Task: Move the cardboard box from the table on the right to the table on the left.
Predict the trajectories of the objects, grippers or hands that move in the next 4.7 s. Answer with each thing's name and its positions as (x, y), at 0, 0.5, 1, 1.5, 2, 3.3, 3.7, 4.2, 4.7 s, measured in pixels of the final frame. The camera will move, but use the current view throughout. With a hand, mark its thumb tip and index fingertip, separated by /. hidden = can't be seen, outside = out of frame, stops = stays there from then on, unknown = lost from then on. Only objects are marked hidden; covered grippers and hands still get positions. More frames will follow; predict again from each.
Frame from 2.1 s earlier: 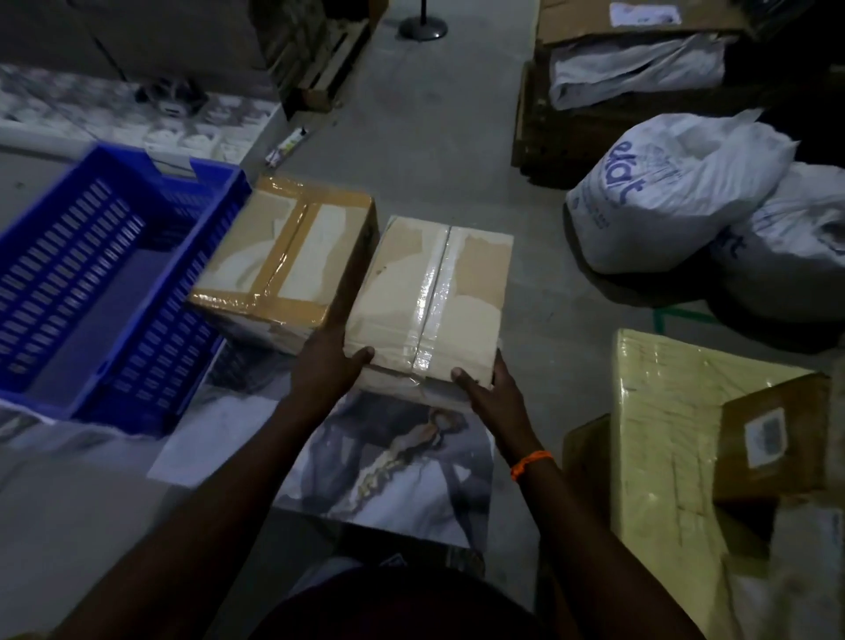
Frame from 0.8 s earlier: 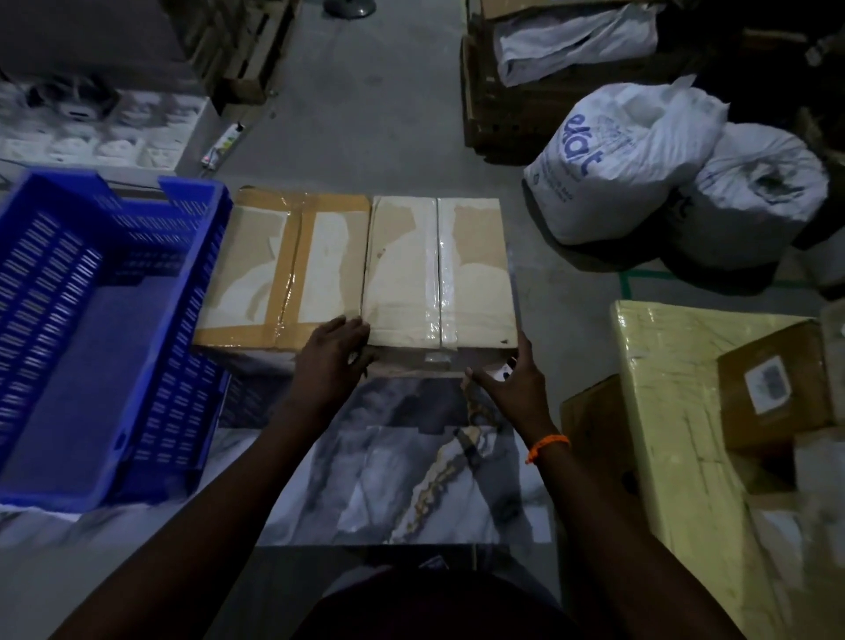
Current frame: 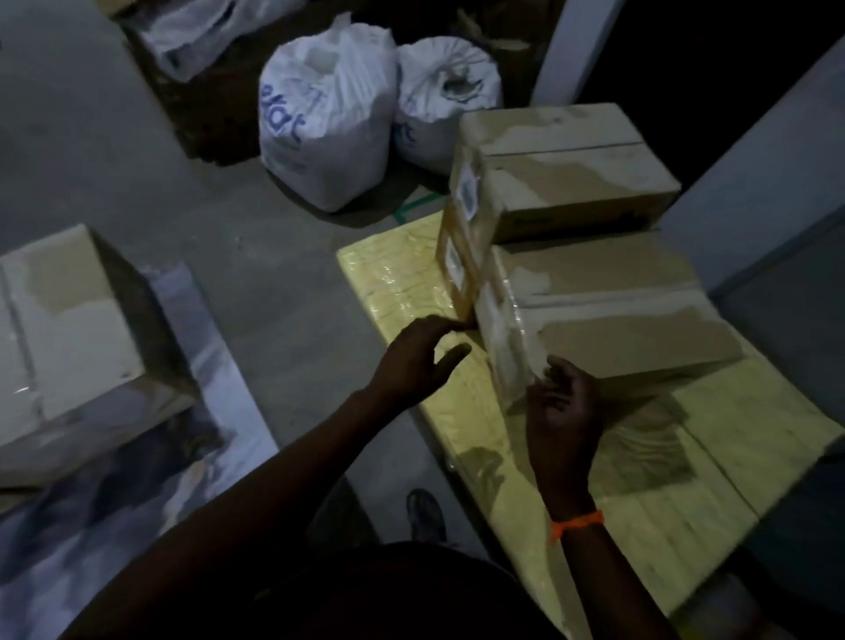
brown PICO cardboard box: (601, 317) (621, 322) (600, 380) (302, 618) outside outside outside outside outside
left hand: (466, 348)/(464, 329) (546, 295)/(513, 248) (525, 409)/(489, 357) outside outside outside outside outside outside
right hand: (530, 378)/(546, 360) (615, 377)/(615, 390) (620, 449)/(657, 421) outside/(401, 569) outside/(214, 583) (51, 548)/(29, 532) (185, 517)/(162, 533) (106, 551)/(113, 534) (103, 626)/(56, 574)

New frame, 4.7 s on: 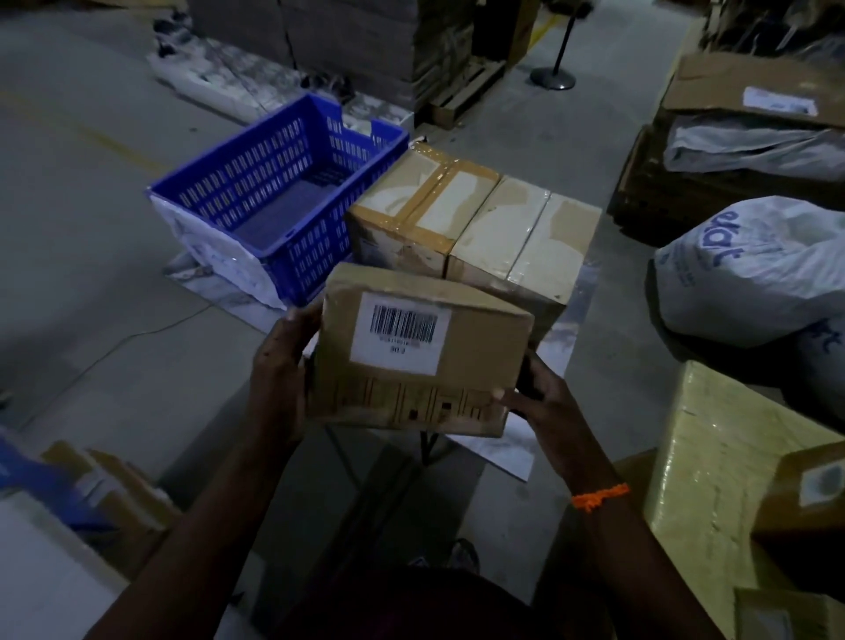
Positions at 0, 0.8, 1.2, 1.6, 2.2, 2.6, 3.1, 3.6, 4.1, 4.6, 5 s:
brown PICO cardboard box: (420, 351) (418, 387) (418, 386) (420, 378) (462, 357) (463, 370) (450, 372) (426, 363) (470, 372) (479, 384) (478, 378)
left hand: (300, 312)/(328, 303) (354, 391)/(344, 378) (357, 355)/(348, 341) (351, 348)/(337, 323) (348, 334)/(373, 335) (348, 351)/(366, 350) (374, 350)/(358, 320) (343, 349)/(353, 317) (371, 375)/(366, 351) (397, 376)/(384, 353) (395, 342)/(388, 320)
right hand: (496, 390)/(501, 347) (475, 392)/(479, 378) (469, 356)/(472, 347) (481, 350)/(482, 328) (570, 379)/(545, 367) (568, 407)/(544, 396) (519, 433)/(504, 445) (504, 433)/(499, 421) (550, 403)/(578, 383) (559, 402)/(580, 389) (566, 355)/(563, 347)

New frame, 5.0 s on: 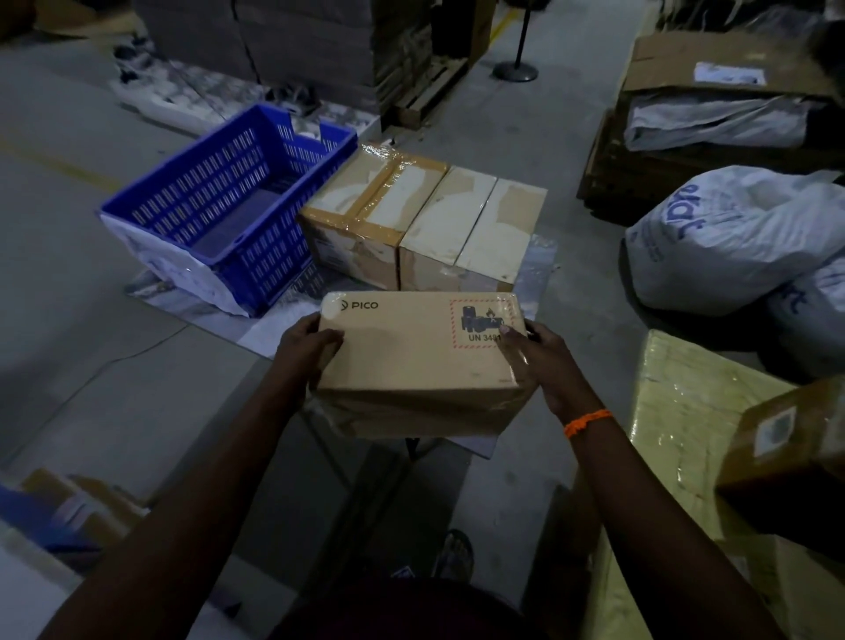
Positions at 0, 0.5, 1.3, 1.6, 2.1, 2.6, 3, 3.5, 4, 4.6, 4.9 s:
brown PICO cardboard box: (424, 359) (388, 386) (403, 357) (422, 348) (428, 373) (423, 360) (437, 342) stops
left hand: (338, 332)/(333, 312) (264, 373)/(287, 376) (274, 344)/(294, 351) (304, 333)/(333, 338) (344, 391)/(331, 354) (328, 376)/(320, 338) (358, 348)/(340, 306) (424, 341)/(421, 312) (426, 351)/(422, 324) (403, 386)/(398, 345) (391, 330)/(372, 301)
right hand: (503, 329)/(502, 321) (496, 370)/(487, 391) (525, 362)/(511, 356) (519, 364)/(528, 364) (515, 427)/(533, 389) (513, 414)/(541, 369) (504, 386)/(540, 339) (443, 337)/(459, 308) (445, 348)/(461, 318) (471, 394)/(491, 360) (504, 333)/(553, 330)

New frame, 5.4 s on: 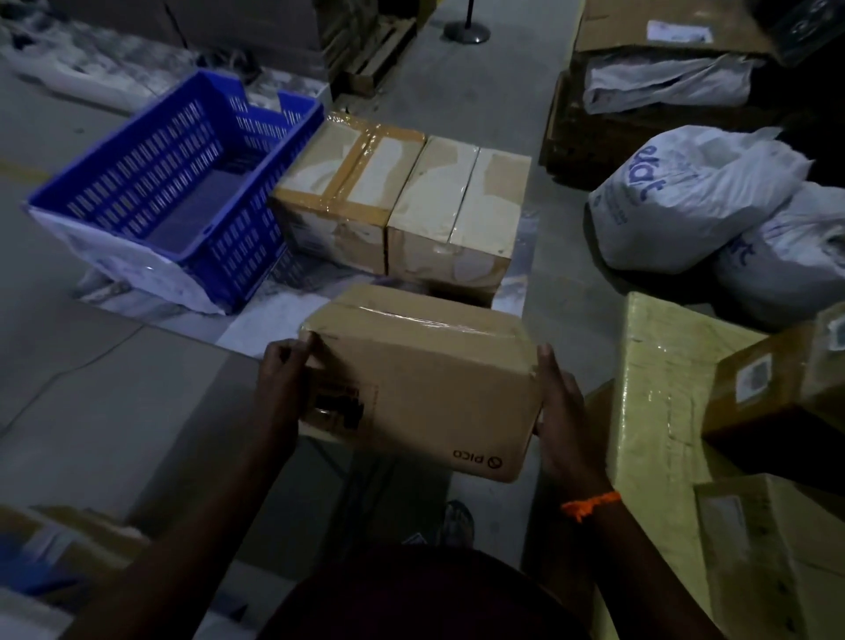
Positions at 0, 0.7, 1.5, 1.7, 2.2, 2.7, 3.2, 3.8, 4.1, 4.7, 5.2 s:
brown PICO cardboard box: (420, 380) (429, 367) (427, 366) (427, 366) (427, 366) (425, 368) (434, 328) (445, 334) stops
left hand: (312, 332)/(316, 346) (353, 394)/(326, 345) (424, 361)/(409, 325) (410, 409)/(404, 371) (408, 414)/(401, 380) (366, 331)/(349, 313) (311, 303)/(325, 308) (398, 319)/(386, 285) (426, 316)/(419, 293) (397, 323)/(378, 277) (406, 330)/(372, 273)
right hand: (540, 347)/(524, 357) (497, 402)/(526, 363) (436, 356)/(456, 322) (451, 416)/(467, 373) (459, 422)/(474, 379) (498, 346)/(507, 332) (564, 328)/(541, 339) (472, 331)/(485, 292) (434, 321)/(437, 288) (478, 319)/(512, 279) (474, 323)/(521, 276)

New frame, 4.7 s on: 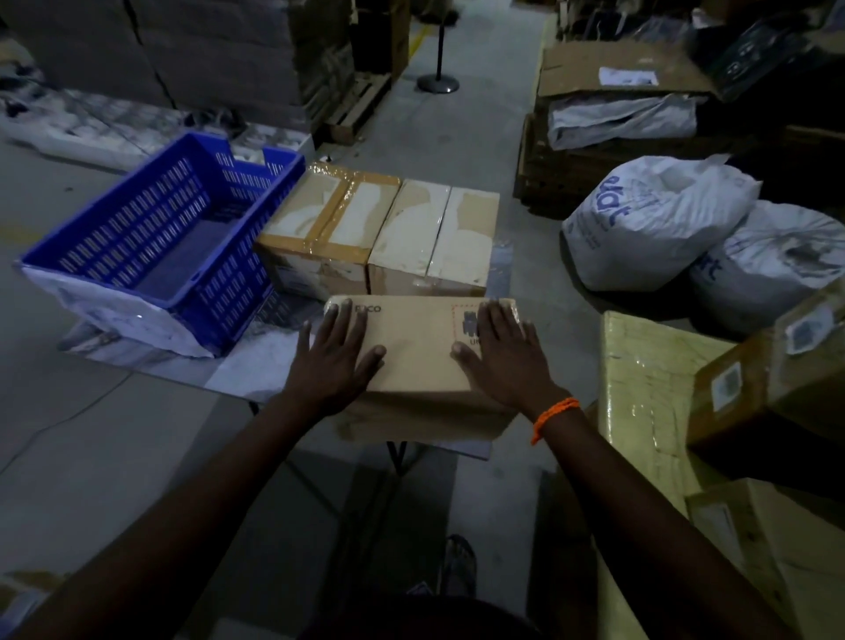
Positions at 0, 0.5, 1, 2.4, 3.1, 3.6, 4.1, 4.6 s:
brown PICO cardboard box: (422, 362) (422, 362) (429, 367) (434, 389) (434, 389) (433, 393) (397, 380) (411, 338)
left hand: (379, 353)/(359, 311) (388, 358)/(353, 307) (347, 400)/(327, 370) (436, 395)/(419, 355) (416, 454)/(398, 416) (482, 351)/(474, 310) (382, 309)/(368, 300) (310, 341)/(319, 347)
right hand: (455, 344)/(485, 305) (452, 348)/(494, 302) (527, 371)/(524, 369) (450, 392)/(457, 353) (459, 453)/(469, 409) (531, 437)/(520, 443) (509, 374)/(507, 363) (471, 331)/(496, 309)

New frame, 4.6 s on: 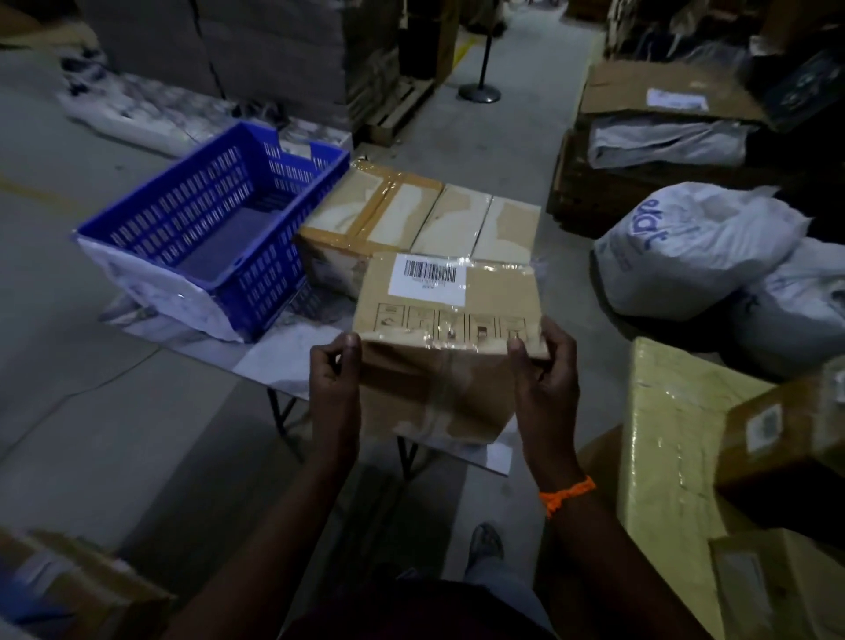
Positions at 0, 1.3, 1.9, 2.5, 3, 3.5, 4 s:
brown PICO cardboard box: (449, 343) (449, 345) (449, 345) (391, 403) (371, 411) (388, 411) (441, 342)
left hand: (351, 336)/(356, 343) (429, 362)/(432, 333) (395, 388)/(396, 336) (320, 393)/(315, 382) (322, 431)/(302, 405) (328, 455)/(309, 382) (382, 311)/(374, 294)
right hand: (512, 342)/(538, 323) (461, 361)/(471, 329) (488, 398)/(509, 349) (462, 419)/(474, 382) (425, 426)/(432, 398) (455, 436)/(465, 410) (505, 321)/(502, 329)

